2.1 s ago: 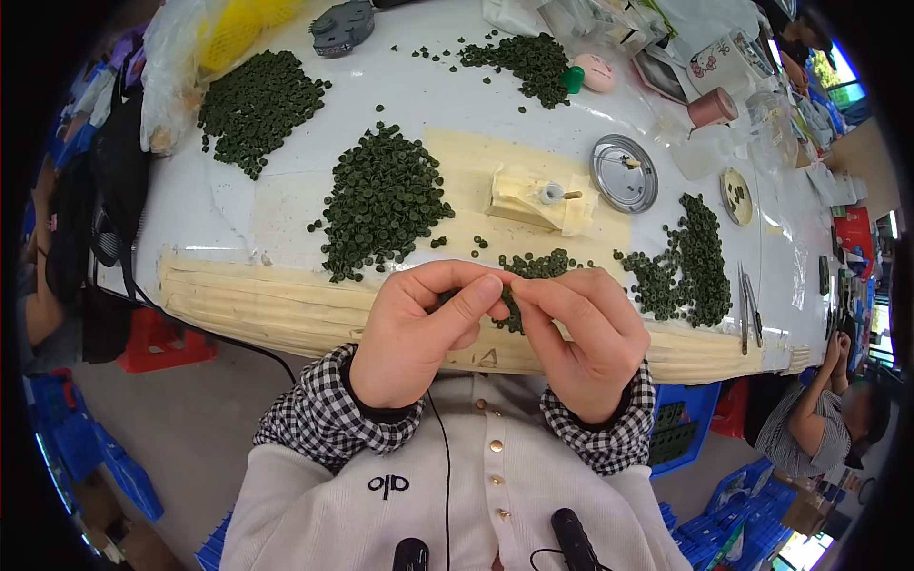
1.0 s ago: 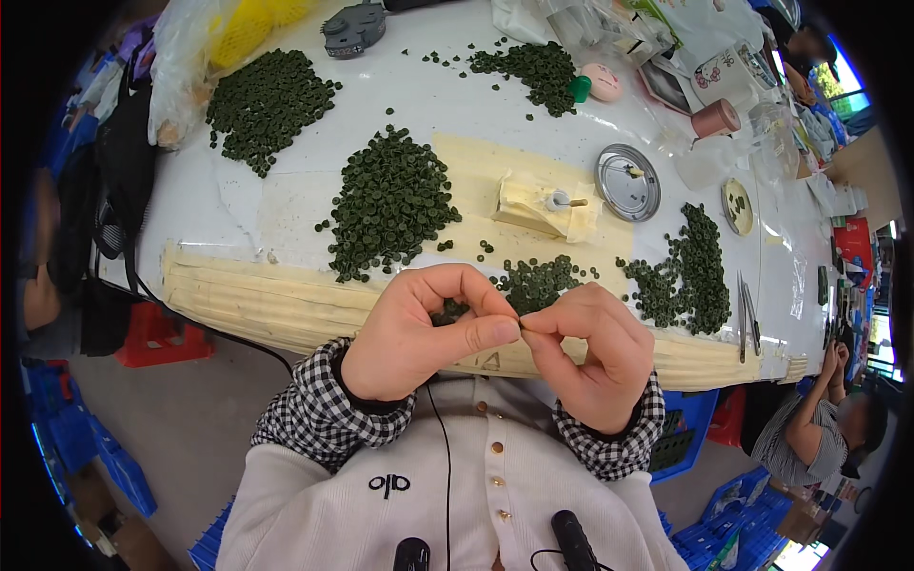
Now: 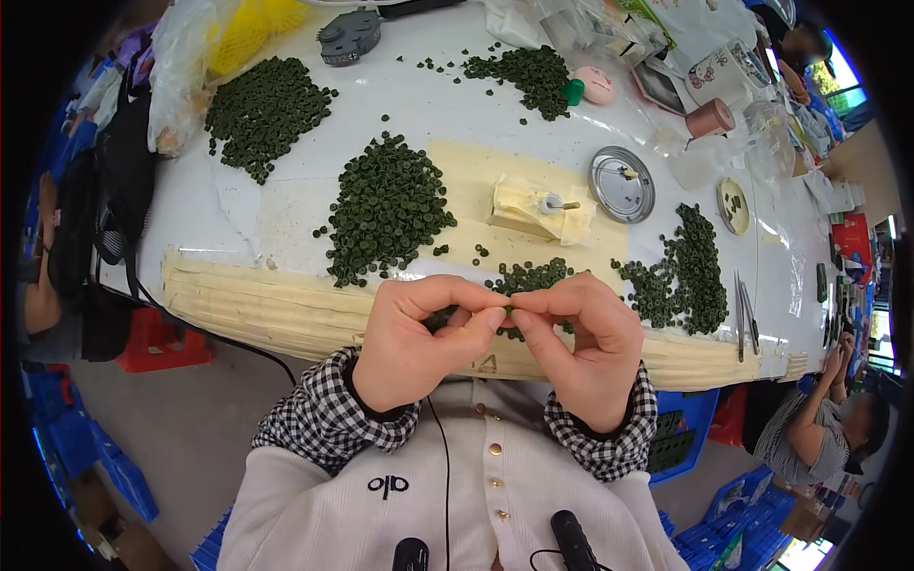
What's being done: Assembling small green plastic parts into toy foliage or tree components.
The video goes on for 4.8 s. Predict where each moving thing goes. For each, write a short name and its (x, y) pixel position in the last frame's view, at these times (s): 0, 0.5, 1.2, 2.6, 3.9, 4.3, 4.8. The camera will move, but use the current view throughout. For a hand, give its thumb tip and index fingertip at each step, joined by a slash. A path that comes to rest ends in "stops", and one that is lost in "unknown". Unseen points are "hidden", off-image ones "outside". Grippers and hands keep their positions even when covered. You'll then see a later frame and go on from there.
handful of green plastic discs: (440, 317) (436, 316) (430, 313) hidden (449, 309) (430, 322) (459, 318)
small green plastic disc: (508, 310) (421, 229) hidden hidden hidden hidden hidden
small green plastic disc: hidden hidden (443, 249) hidden (515, 301) (513, 304) (521, 328)
left hand: (491, 318)/(500, 308) (392, 232)/(425, 232) (426, 260)/(476, 263) (472, 274)/(517, 273) (497, 311)/(508, 288) (490, 316)/(503, 290) (504, 335)/(515, 324)
right hand: (523, 315)/(519, 295) (518, 311)/(523, 294) (532, 301)/(534, 284) (537, 307)/(549, 292) (522, 313)/(530, 299) (522, 334)/(520, 309) (522, 337)/(531, 317)

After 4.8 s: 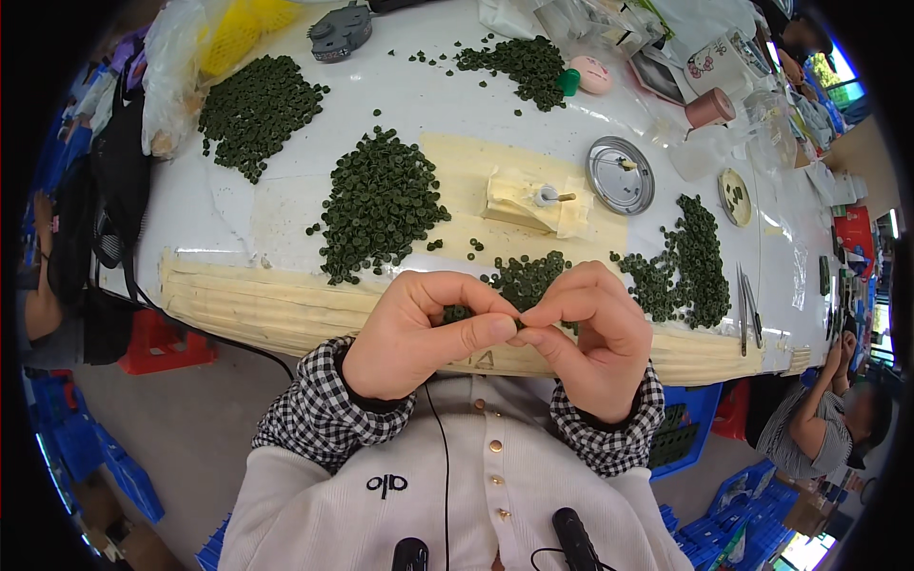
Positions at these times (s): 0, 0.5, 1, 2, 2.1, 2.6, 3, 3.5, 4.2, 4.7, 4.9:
handful of green plastic discs: (454, 314) (441, 316) (432, 298) hidden hidden hidden (446, 290) (448, 298) (441, 305) stops
small green plastic disc: (518, 324) (513, 318) (495, 286) hidden hidden hidden hidden hidden hidden hidden hidden
left hand: (501, 331)/(512, 320) (497, 326)/(504, 321) (472, 286)/(484, 288) (461, 269)/(503, 261) (466, 273)/(508, 257) (466, 279)/(497, 266) (472, 288)/(497, 278) (482, 296)/(500, 278) (502, 322)/(498, 295) (498, 312)/(503, 291) (495, 317)/(501, 299)
right hand: (519, 333)/(529, 313) (524, 327)/(523, 311) (521, 310)/(528, 295) (534, 302)/(530, 287) (535, 306)/(531, 288) (538, 304)/(537, 289) (530, 317)/(543, 302) (535, 301)/(534, 287) (522, 304)/(525, 289) stops

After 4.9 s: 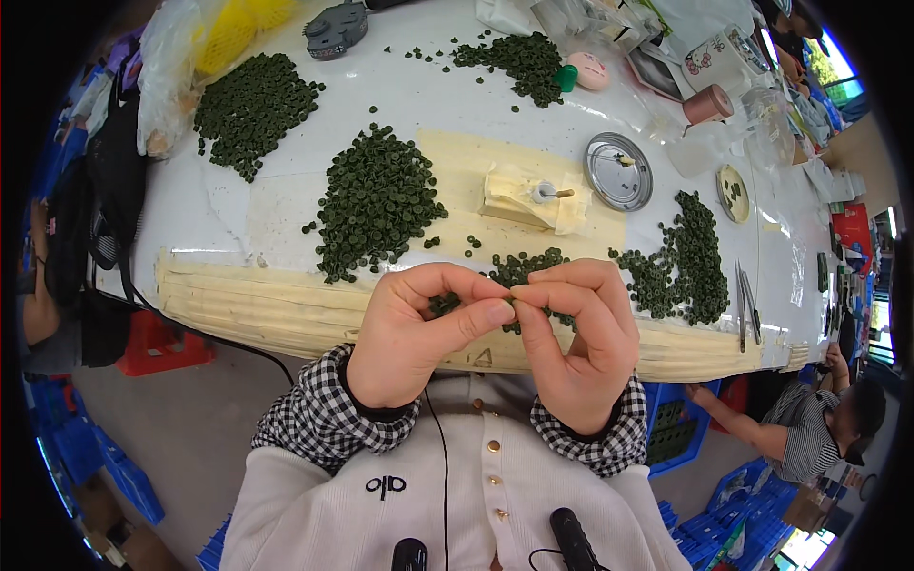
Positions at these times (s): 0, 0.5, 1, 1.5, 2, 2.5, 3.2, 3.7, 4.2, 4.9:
handful of green plastic discs: (443, 304) (448, 319) (442, 318) (437, 317) (439, 317) (283, 221) hidden hidden hidden hidden
small green plastic disc: (510, 301) (515, 346) (514, 324) (510, 316) (508, 314) hidden hidden hidden hidden hidden
left hand: (494, 314)/(500, 297) (499, 349)/(508, 333) (495, 329)/(505, 323) (494, 323)/(499, 324) (492, 316)/(497, 312) (334, 191)/(338, 206) (526, 28)/(531, 38) outside/(546, 1) (415, 76)/(412, 47) (316, 117)/(340, 99)
right hand: (519, 306)/(524, 289) (518, 355)/(523, 335) (523, 331)/(523, 315) (520, 328)/(517, 311) (518, 322)/(519, 305) (577, 303)/(579, 280) (552, 313)/(551, 292) (551, 307)/(553, 288) (549, 304)/(551, 285) unknown

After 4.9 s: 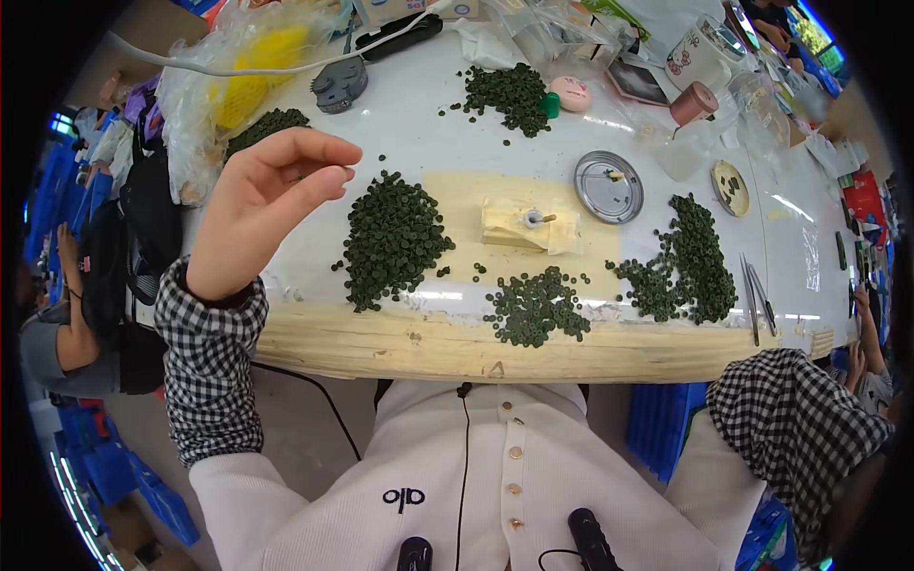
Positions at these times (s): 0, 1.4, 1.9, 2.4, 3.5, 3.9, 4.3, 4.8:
translucent glue squeeze bottle: (681, 157) (681, 157) (681, 157) (681, 157) (681, 157) (671, 157) (633, 166) (627, 165)
left hand: (335, 173)/(353, 155) (284, 267)/(294, 255) outside unknown

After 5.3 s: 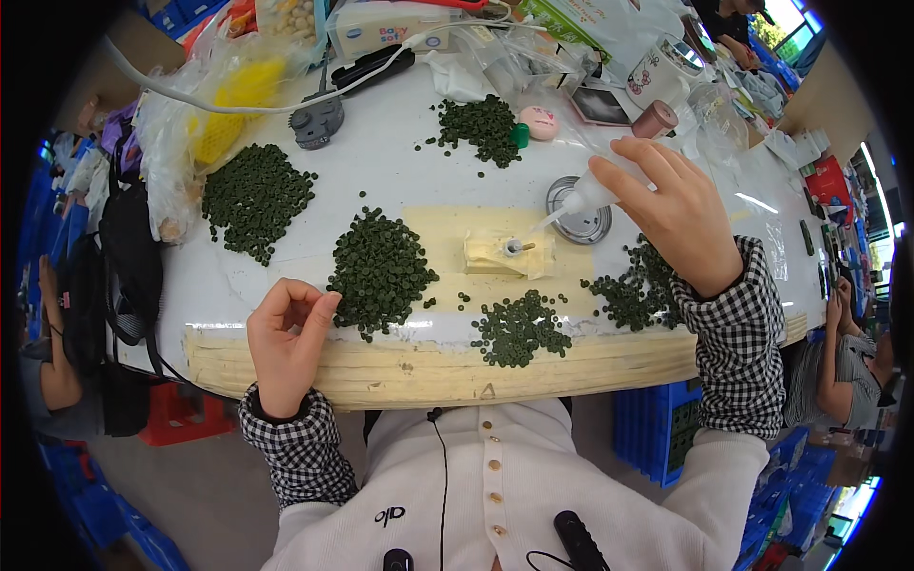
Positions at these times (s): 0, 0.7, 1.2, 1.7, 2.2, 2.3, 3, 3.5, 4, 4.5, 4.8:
translucent glue squeeze bottle: (594, 190) (635, 155) stops
small pile of tiny green rings: (520, 328) (520, 328) (508, 333) (506, 339) (498, 343) (499, 343) (508, 350) (514, 354) (536, 337) stops
left hand: (332, 296)/(320, 305) (454, 355)/(460, 322) (483, 364)/(478, 308) (464, 356)/(476, 322) (463, 310)/(468, 293) (463, 308)/(465, 296) (407, 296)/(407, 292) (411, 299)/(413, 288) (482, 366)/(483, 336) (500, 371)/(499, 326) (507, 362)/(508, 334)
right hand: (628, 195)/(607, 161) (634, 161)/(656, 156) (545, 351)/(534, 311) (524, 360)/(522, 304) (506, 388)/(508, 315) (500, 391)/(502, 315) (495, 371)/(488, 324) (518, 382)/(517, 323) (549, 366)/(557, 296) (581, 349)/(588, 282) (550, 369)/(554, 311)

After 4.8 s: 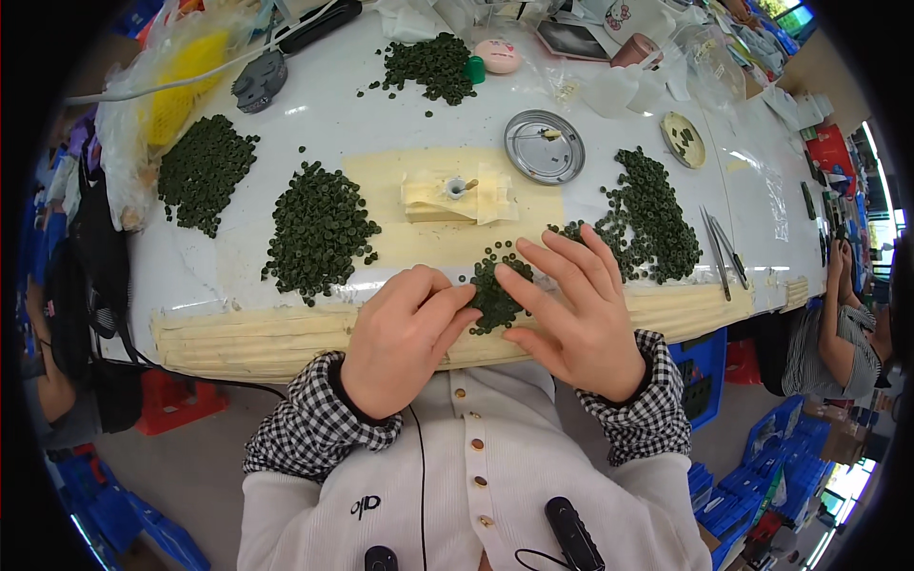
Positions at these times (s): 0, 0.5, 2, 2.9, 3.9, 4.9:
small pile of tiny green rings: (497, 293) (490, 287) (533, 253) (526, 270) stops
left hand: (466, 321)/(464, 290) (382, 276)/(380, 266) unknown
right hand: (515, 329)/(515, 261) (466, 326)/(458, 297) (477, 385)/(494, 260) (580, 236)/(577, 221) (558, 269)/(549, 249) (484, 308)/(475, 282)

